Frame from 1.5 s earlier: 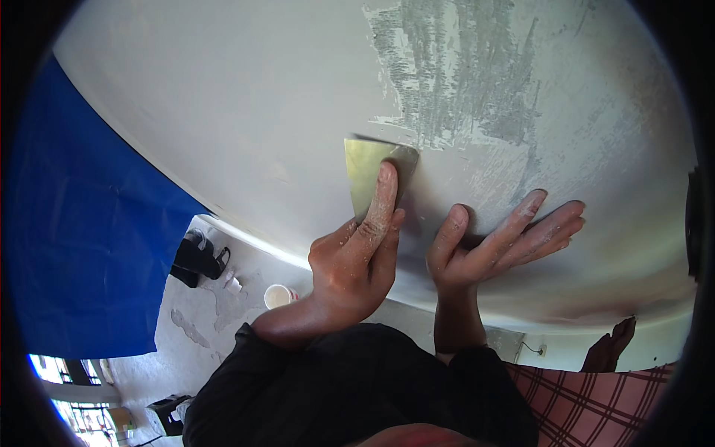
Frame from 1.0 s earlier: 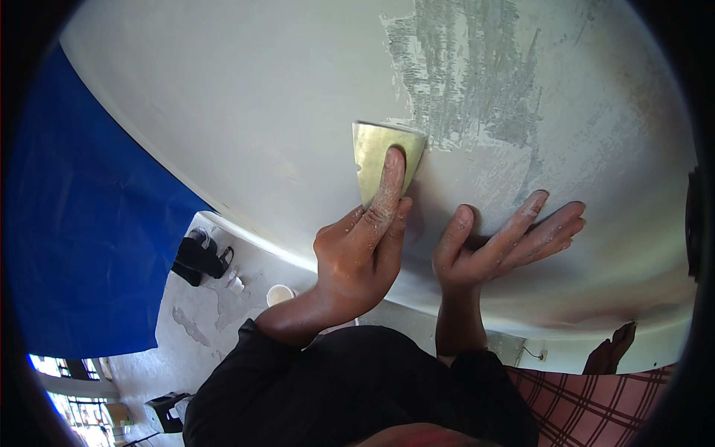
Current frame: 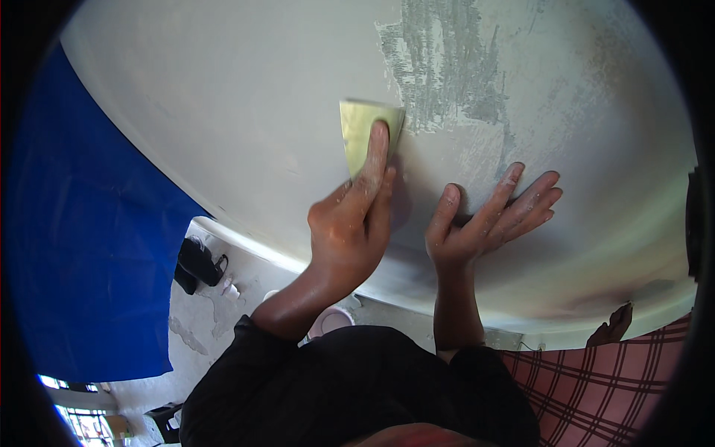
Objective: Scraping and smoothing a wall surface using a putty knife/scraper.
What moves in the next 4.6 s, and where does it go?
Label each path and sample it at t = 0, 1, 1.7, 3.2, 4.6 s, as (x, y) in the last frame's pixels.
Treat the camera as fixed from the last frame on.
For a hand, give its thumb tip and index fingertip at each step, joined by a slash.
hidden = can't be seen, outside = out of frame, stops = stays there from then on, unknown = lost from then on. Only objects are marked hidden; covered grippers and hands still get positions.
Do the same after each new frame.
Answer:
metal putty knife: (369, 137) (358, 153) (359, 149) (357, 125) (358, 150)
left hand: (386, 176)/(381, 120) (376, 187)/(366, 136) (375, 178)/(366, 131) (372, 164)/(364, 114) (378, 183)/(371, 133)

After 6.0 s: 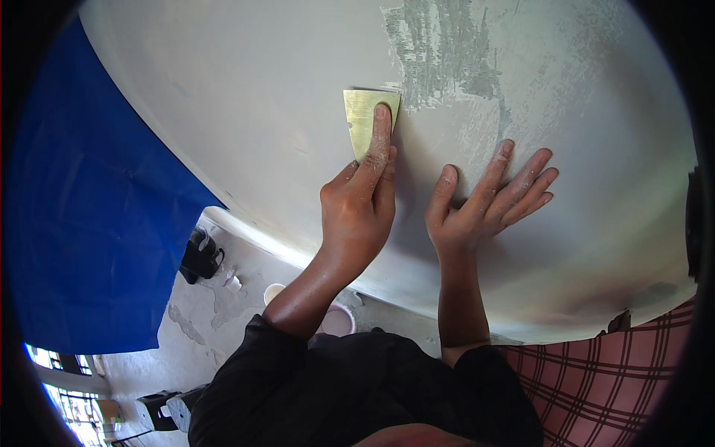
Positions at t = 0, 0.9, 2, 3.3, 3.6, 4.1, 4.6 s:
metal putty knife: (370, 124) (370, 132) (366, 132) (371, 125) (375, 117) (382, 124) (412, 135)
left hand: (386, 163)/(379, 108) (380, 173)/(379, 118) (382, 170)/(379, 114) (383, 165)/(382, 109) (385, 155)/(383, 103) (391, 161)/(395, 109) (416, 174)/(425, 122)
right hand: (451, 168)/(507, 141) (451, 171)/(501, 141) (448, 173)/(505, 146) (447, 170)/(500, 142) (450, 166)/(498, 137) (463, 168)/(512, 141) (486, 177)/(539, 154)

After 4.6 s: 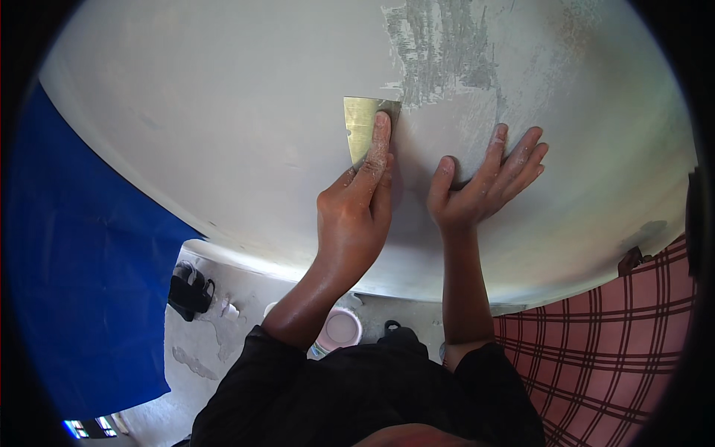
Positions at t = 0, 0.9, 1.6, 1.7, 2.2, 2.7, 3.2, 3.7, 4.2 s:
metal putty knife: (370, 131) (357, 133) (359, 133) (361, 120) (348, 127) (347, 125) (351, 109) (356, 121) (360, 101)
left hand: (381, 168)/(380, 115) (373, 167)/(368, 115) (379, 169)/(368, 115) (379, 160)/(367, 103) (370, 163)/(357, 106) (368, 159)/(356, 107) (371, 152)/(363, 92) (379, 157)/(367, 100) (380, 137)/(372, 80)

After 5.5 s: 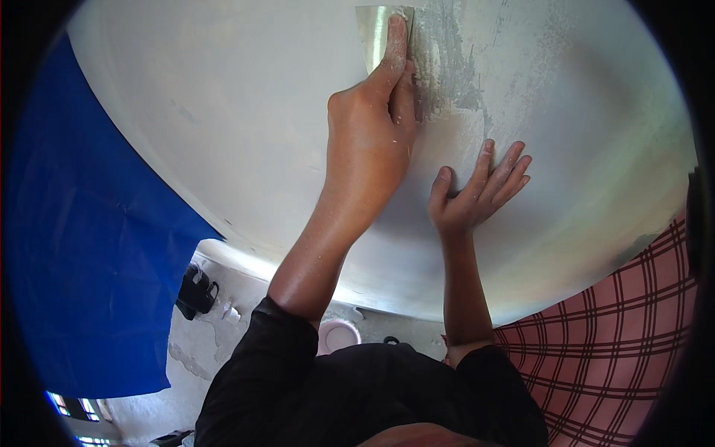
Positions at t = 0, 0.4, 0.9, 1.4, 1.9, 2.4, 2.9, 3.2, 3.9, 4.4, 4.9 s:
metal putty knife: (383, 44) (387, 58) (387, 60) (369, 185) (362, 231) (424, 217) (505, 139) (449, 134) (471, 123) (487, 119) (495, 112)
left hand: (405, 80)/(396, 30) (411, 88)/(405, 42) (409, 91)/(403, 41) (376, 213)/(375, 175) (363, 254)/(366, 224) (412, 247)/(394, 191) (367, 66)/(367, 7) (381, 36)/outside (398, 33)/outside (434, 41)/outside (455, 41)/outside

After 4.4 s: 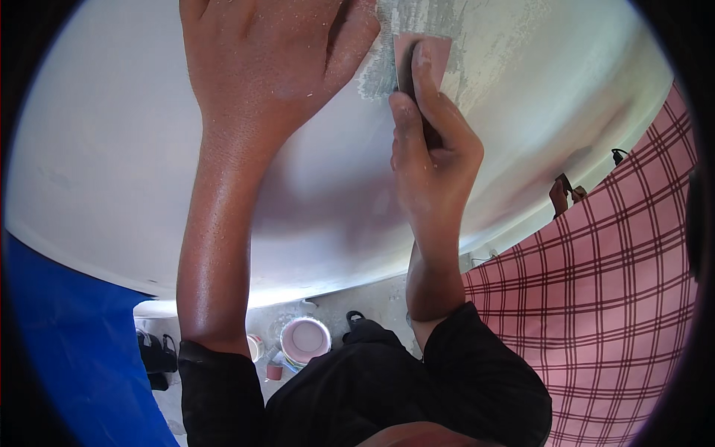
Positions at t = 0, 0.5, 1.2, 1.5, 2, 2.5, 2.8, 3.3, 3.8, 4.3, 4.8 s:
metal putty knife: (420, 74) (427, 63) (442, 71) (427, 61) (389, 45) (383, 32) (404, 85) (396, 77) (433, 64) (443, 64) (438, 58)
right hand: (392, 108)/(414, 55) (402, 103)/(422, 52) (421, 103)/(437, 50) (404, 100)/(420, 46) (373, 89)/(378, 28) (365, 76)/(383, 20) (385, 119)/(408, 76) (373, 117)/(387, 57) (411, 101)/(429, 46) (425, 103)/(438, 45) (415, 100)/(428, 44)

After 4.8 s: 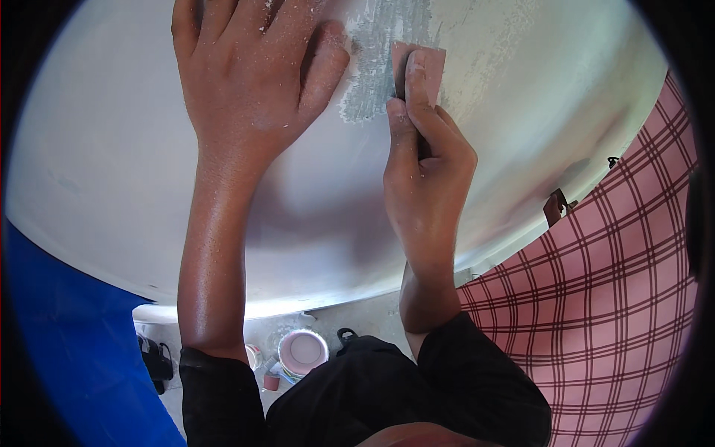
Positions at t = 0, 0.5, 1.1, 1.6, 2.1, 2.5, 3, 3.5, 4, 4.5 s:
metal putty knife: (417, 79) (440, 72) (423, 65) (424, 55) (428, 75) (450, 142) (454, 153) (431, 148) (377, 136) (392, 118)
right hand: (396, 122)/(406, 65) (416, 106)/(432, 52) (406, 103)/(415, 50) (404, 84)/(414, 49) (395, 107)/(401, 56) (436, 170)/(451, 130) (445, 175)/(457, 138) (428, 182)/(440, 130) (370, 163)/(388, 115) (376, 148)/(401, 108)

